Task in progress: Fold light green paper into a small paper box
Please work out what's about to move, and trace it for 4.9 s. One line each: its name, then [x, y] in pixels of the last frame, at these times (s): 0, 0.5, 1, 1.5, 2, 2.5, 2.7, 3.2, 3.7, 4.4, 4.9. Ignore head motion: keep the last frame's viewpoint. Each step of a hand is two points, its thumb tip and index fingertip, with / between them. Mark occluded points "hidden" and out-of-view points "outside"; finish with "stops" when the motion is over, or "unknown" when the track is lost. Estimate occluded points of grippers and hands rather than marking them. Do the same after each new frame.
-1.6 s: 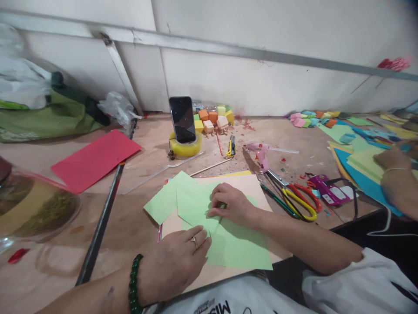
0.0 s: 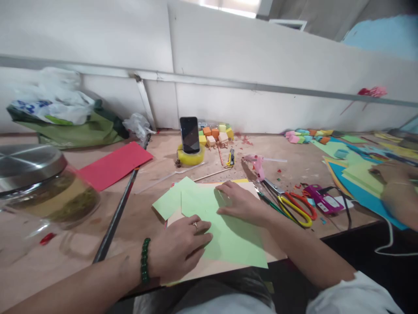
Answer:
folded light green paper: [202, 206] [203, 203] [202, 199] [212, 213] [206, 213] stops
left hand: [202, 245]/[208, 248] [202, 237]/[206, 221] [187, 212]/[190, 218] [200, 241]/[204, 236] [203, 247]/[204, 247] [206, 246]/[206, 246] [205, 249]/[206, 247] [204, 248]/[205, 246] [205, 248]/[208, 246] [204, 249]/[209, 244] [203, 250]/[208, 248]
right hand: [219, 211]/[215, 191] [222, 202]/[215, 204] [224, 214]/[208, 205] [221, 231]/[221, 233] [211, 221]/[217, 214] [211, 220]/[215, 215] [222, 234]/[221, 225] [231, 235]/[218, 229] [211, 222]/[218, 217] [211, 222]/[218, 218] [211, 229]/[210, 212]

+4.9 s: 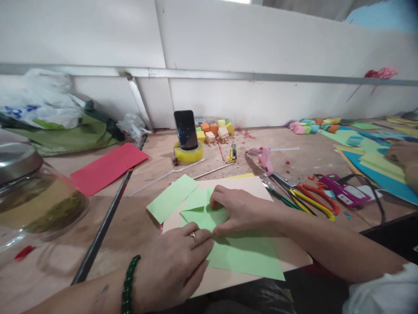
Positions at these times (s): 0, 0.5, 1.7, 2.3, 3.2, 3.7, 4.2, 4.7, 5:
folded light green paper: [205, 215] [207, 213] [198, 198] [207, 216] [200, 216] stops
left hand: [206, 259]/[212, 256] [206, 259]/[214, 255] [186, 218]/[190, 220] [189, 239]/[198, 239] [190, 256]/[197, 264] [193, 255]/[200, 260] stops
right hand: [214, 232]/[213, 212] [233, 209]/[233, 197] [224, 206]/[210, 202] [236, 226]/[221, 226] [206, 218]/[213, 215] [207, 219]/[212, 215] [207, 217]/[212, 213] [215, 218]/[210, 209] [216, 216]/[210, 207]

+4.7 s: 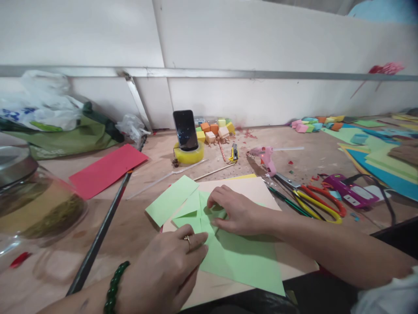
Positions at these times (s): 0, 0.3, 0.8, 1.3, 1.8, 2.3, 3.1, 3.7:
left hand: [195, 263]/[205, 266] [193, 264]/[203, 266] [192, 264]/[199, 270] [193, 265]/[198, 272] [211, 281]/[216, 249] [205, 281]/[203, 268] [204, 283]/[206, 270] [208, 282]/[210, 268]
right hand: [216, 221]/[211, 212] [217, 219]/[211, 210] [228, 214]/[215, 213] [225, 213]/[216, 205] [219, 220]/[216, 204] [223, 220]/[213, 200] [225, 217]/[209, 192] [222, 218]/[210, 203]

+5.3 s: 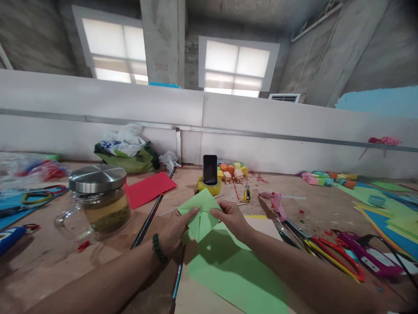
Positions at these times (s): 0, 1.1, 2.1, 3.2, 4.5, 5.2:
folded light green paper: [202, 214] [203, 215] [210, 206] [209, 210] stops
left hand: [203, 206]/[203, 207] [207, 213]/[205, 212] [208, 217]/[210, 215] [206, 212]/[199, 211] [207, 209]/[206, 216] [210, 215]/[207, 217]
right hand: [209, 211]/[209, 212] [212, 223]/[207, 221] [217, 214]/[216, 195] [214, 210]/[222, 208] [214, 209]/[216, 201] [213, 212]/[215, 204]

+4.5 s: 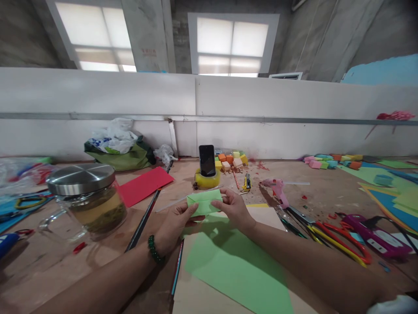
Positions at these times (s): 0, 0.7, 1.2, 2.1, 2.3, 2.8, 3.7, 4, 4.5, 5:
right hand: [210, 203]/[213, 194] [209, 205]/[212, 197] [210, 205]/[210, 198] [212, 200]/[213, 195] [211, 202]/[212, 196] [211, 203]/[209, 195] [211, 206]/[206, 201] [211, 208]/[208, 204] [214, 209]/[209, 206] [213, 213]/[207, 208]

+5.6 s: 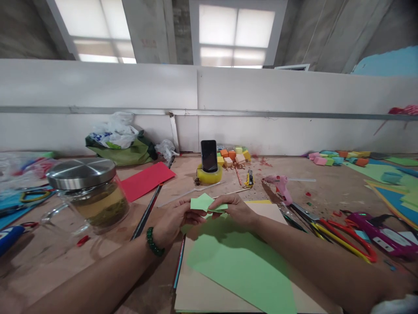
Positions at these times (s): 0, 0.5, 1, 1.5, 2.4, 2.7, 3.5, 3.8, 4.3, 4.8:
left hand: [200, 204]/[205, 207] [206, 203]/[206, 202] [205, 203]/[203, 195] [204, 201]/[198, 192] [205, 205]/[205, 204] [208, 205]/[205, 207] [204, 204]/[201, 204] [212, 210]/[207, 206] [214, 222]/[211, 220] [217, 226]/[213, 222]
right hand: [213, 211]/[210, 209] [215, 212]/[209, 213] [213, 205]/[208, 198] [219, 191]/[215, 195] [210, 210]/[212, 205] [208, 214]/[212, 208] [213, 209]/[212, 190] [213, 205]/[214, 187] [214, 206]/[214, 191] [214, 198]/[214, 191]

